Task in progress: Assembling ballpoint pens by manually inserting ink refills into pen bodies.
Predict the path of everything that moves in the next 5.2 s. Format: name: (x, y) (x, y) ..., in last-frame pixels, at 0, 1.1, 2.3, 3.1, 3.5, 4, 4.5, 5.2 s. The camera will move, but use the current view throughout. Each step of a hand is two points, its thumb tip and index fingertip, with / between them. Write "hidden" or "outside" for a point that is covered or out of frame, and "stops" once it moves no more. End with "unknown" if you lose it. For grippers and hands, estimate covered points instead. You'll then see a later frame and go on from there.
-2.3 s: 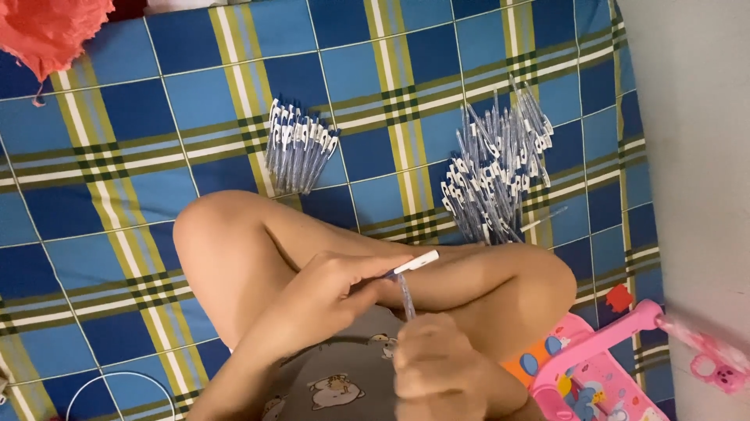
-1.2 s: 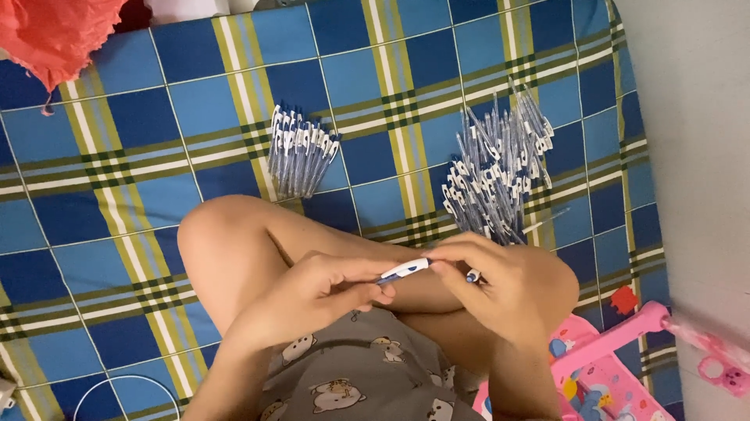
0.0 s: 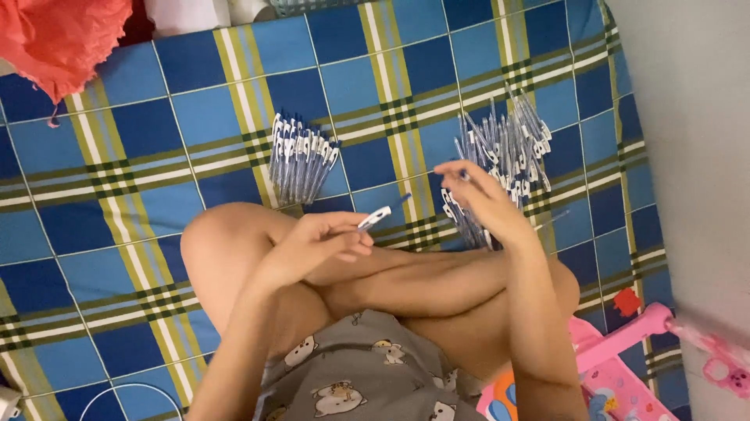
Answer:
clear pen with white clip: (363, 226) (378, 211) (357, 199) (369, 205) (371, 205) (372, 207) (376, 209) (343, 184)
blue pen plunger: (403, 199) (424, 172) hidden hidden hidden (409, 191) (397, 189) hidden
left hand: (357, 238)/(374, 221) (368, 216)/(378, 203) (353, 197)/(368, 192) (375, 205)/(378, 196) (376, 206)/(380, 199) (378, 209)/(383, 201) (379, 212)/(385, 205) (347, 185)/(344, 175)
right hand: (452, 182)/(438, 172) (424, 179)/(423, 177) (398, 189)/(406, 191) (416, 175)/(419, 175) (406, 180)/(408, 178) (421, 173)/(404, 170) (411, 175)/(399, 175) (421, 173)/(428, 168)

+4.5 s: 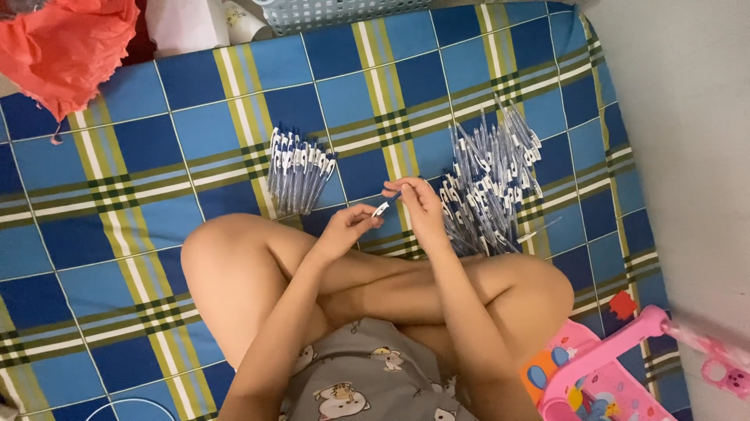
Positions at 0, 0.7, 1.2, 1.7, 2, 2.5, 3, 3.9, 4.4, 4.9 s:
clear pen with white clip: (374, 215) (341, 192) (325, 189) (325, 189) (325, 189) hidden hidden hidden hidden hidden
clear pen with white clip: hidden hidden (422, 184) (376, 219) (380, 222) (371, 195) (366, 192) (355, 213) (359, 205) (362, 207)
thin ink refill: hidden hidden hidden hidden hidden hidden (390, 194) (407, 188) (405, 190) (386, 196)
blue pen plunger: hidden hidden (418, 172) (413, 186) (411, 194) hidden hidden hidden hidden hidden
left hand: (377, 220)/(383, 213) (345, 194)/(342, 185) (349, 195)/(348, 180) (384, 217)/(385, 210) (384, 221)/(385, 216) (366, 193)/(370, 192) (359, 192)/(364, 187) (348, 193)/(361, 191) (364, 209)/(367, 199) (365, 212)/(369, 202)
right hand: (408, 184)/(396, 184) (417, 181)/(423, 177) (418, 190)/(420, 173) (392, 191)/(390, 193) (424, 176)/(415, 181) (391, 191)/(383, 192) (406, 186)/(396, 191) (422, 180)/(414, 183) (435, 178)/(419, 180) (395, 192)/(390, 182)

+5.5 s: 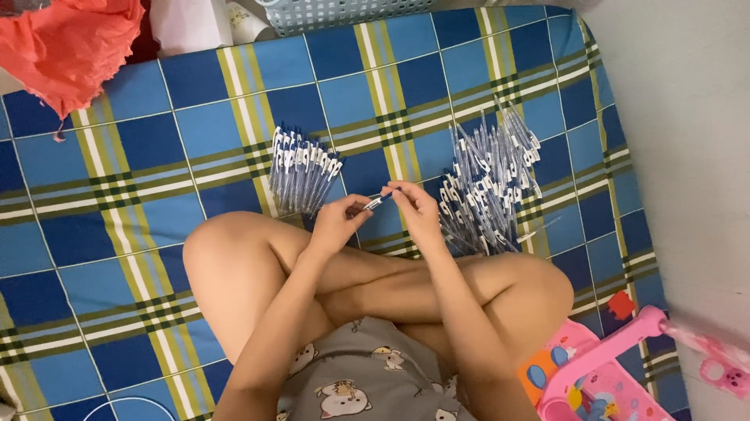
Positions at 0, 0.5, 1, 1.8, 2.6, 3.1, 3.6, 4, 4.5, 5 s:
clear pen with white clip: (364, 208) (368, 210) (368, 210) (335, 173) (327, 188) hidden hidden hidden hidden hidden
clear pen with white clip: hidden hidden hidden hidden (380, 213) (372, 205) (370, 201) (368, 192) (329, 184) (339, 194)
thin ink refill: hidden hidden hidden hidden hidden hidden hidden (377, 196) (390, 186) (384, 189)
left hand: (370, 214)/(372, 204) (371, 212)/(374, 205) (369, 211)/(374, 206) (356, 191)/(354, 181) (381, 217)/(387, 211) (365, 201)/(369, 200) (360, 197)/(364, 197) (359, 187)/(362, 186) (324, 189)/(328, 178) (339, 198)/(343, 190)
right hand: (395, 189)/(388, 183) (397, 194)/(390, 190) (385, 203)/(381, 197) (426, 197)/(430, 191) (411, 180)/(409, 182) (389, 194)/(380, 199) (386, 195)/(374, 199) (387, 198)/(379, 195) (411, 184)/(408, 187) (408, 185)/(405, 188)

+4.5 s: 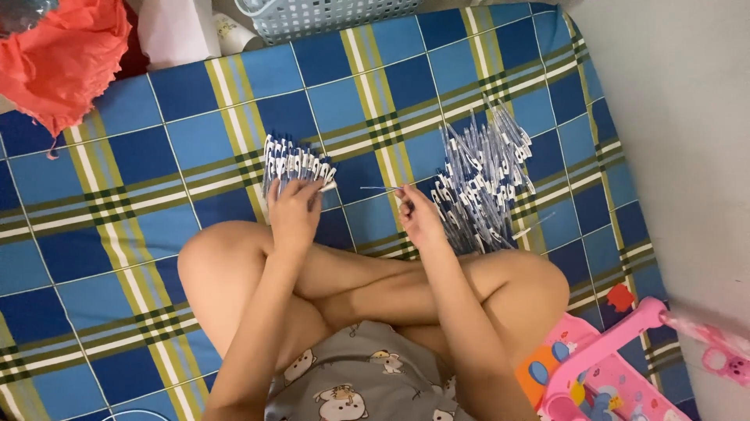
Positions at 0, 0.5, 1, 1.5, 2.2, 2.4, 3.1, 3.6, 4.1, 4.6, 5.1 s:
clear pen with white clip: (320, 189) (330, 199) (340, 206) (349, 210) (353, 214) (354, 217) (318, 180) (324, 195) stops
clear pen with white clip: hidden hidden hidden hidden hidden hidden hidden (389, 220) (369, 211) stops
left hand: (318, 194)/(321, 183) (333, 202)/(336, 194) (341, 207)/(345, 200) (354, 212)/(357, 205) (360, 216)/(362, 207) (360, 217)/(364, 209) (319, 180)/(309, 164) (367, 203)/(357, 187) (374, 215)/(378, 208) stops
right hand: (405, 185)/(402, 188) (402, 186)/(399, 189) (394, 186)/(391, 190) (392, 195)/(374, 190) (383, 194)/(376, 190) (375, 202)/(374, 207) (419, 219)/(420, 218) (391, 193)/(394, 191) (391, 189)/(386, 188) (424, 176)/(415, 175) (433, 173)/(430, 175)

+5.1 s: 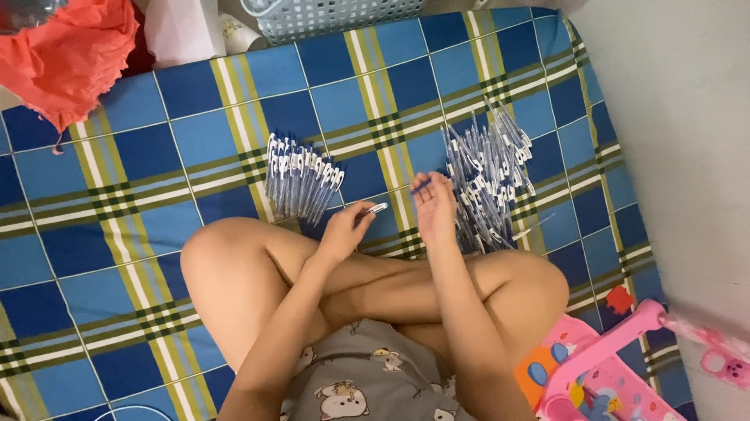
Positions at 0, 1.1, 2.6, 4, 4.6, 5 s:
clear pen with white clip: (368, 212) (347, 184) (349, 206) (352, 208) stops
thin ink refill: hidden (377, 189) (398, 190) (377, 196) hidden hidden
blue pen plunger: (421, 185) hidden hidden hidden (380, 207) (380, 210)
left hand: (373, 216)/(377, 210) (345, 189)/(349, 181) (350, 206)/(355, 200) (356, 211)/(359, 203) stops
right hand: (434, 175)/(431, 177) (394, 193)/(393, 188) (407, 180)/(400, 195) (391, 188)/(387, 183) (382, 197)/(381, 201) (381, 202)/(381, 203)

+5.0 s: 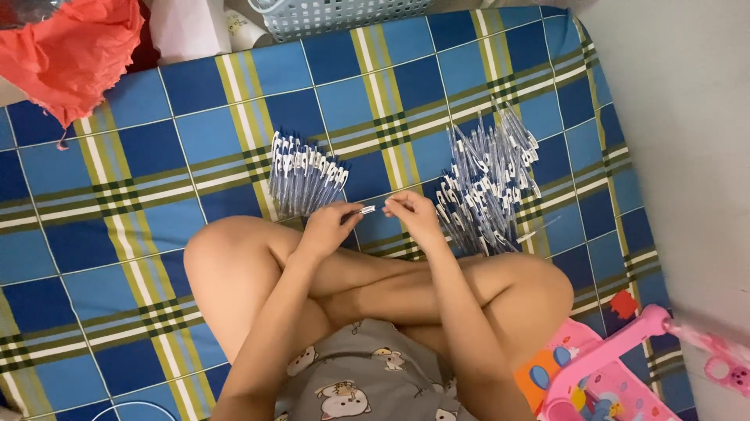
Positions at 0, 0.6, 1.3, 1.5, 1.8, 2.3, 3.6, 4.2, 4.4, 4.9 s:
clear pen with white clip: (357, 213) (361, 211) (337, 185) (333, 196) (333, 196) (333, 196) hidden hidden hidden hidden
clear pen with white clip: hidden hidden (425, 199) (387, 218) (369, 208) (373, 209) (365, 200) (361, 190) (351, 189) (344, 197)
thin ink refill: hidden hidden hidden hidden hidden hidden hidden (381, 198) (380, 193) (396, 193)
blue pen plunger: hidden hidden (418, 192) (415, 192) (409, 192) (399, 192) hidden hidden hidden hidden
left hand: (361, 213)/(365, 207) (363, 213)/(367, 208) (348, 188)/(341, 178) (383, 216)/(378, 199) (373, 213)/(378, 202) (379, 210)/(380, 204) (358, 198)/(367, 196) (352, 189)/(360, 187) (346, 192)/(353, 185) (348, 198)/(347, 184)
right hand: (386, 201)/(386, 203) (380, 204)/(380, 205) (415, 199)/(421, 195) (397, 195)/(397, 191) (387, 194)/(388, 194) (409, 182)/(403, 182) (391, 197)/(384, 196) (387, 197)/(383, 197) (395, 193)/(393, 190) (403, 191)/(402, 187)

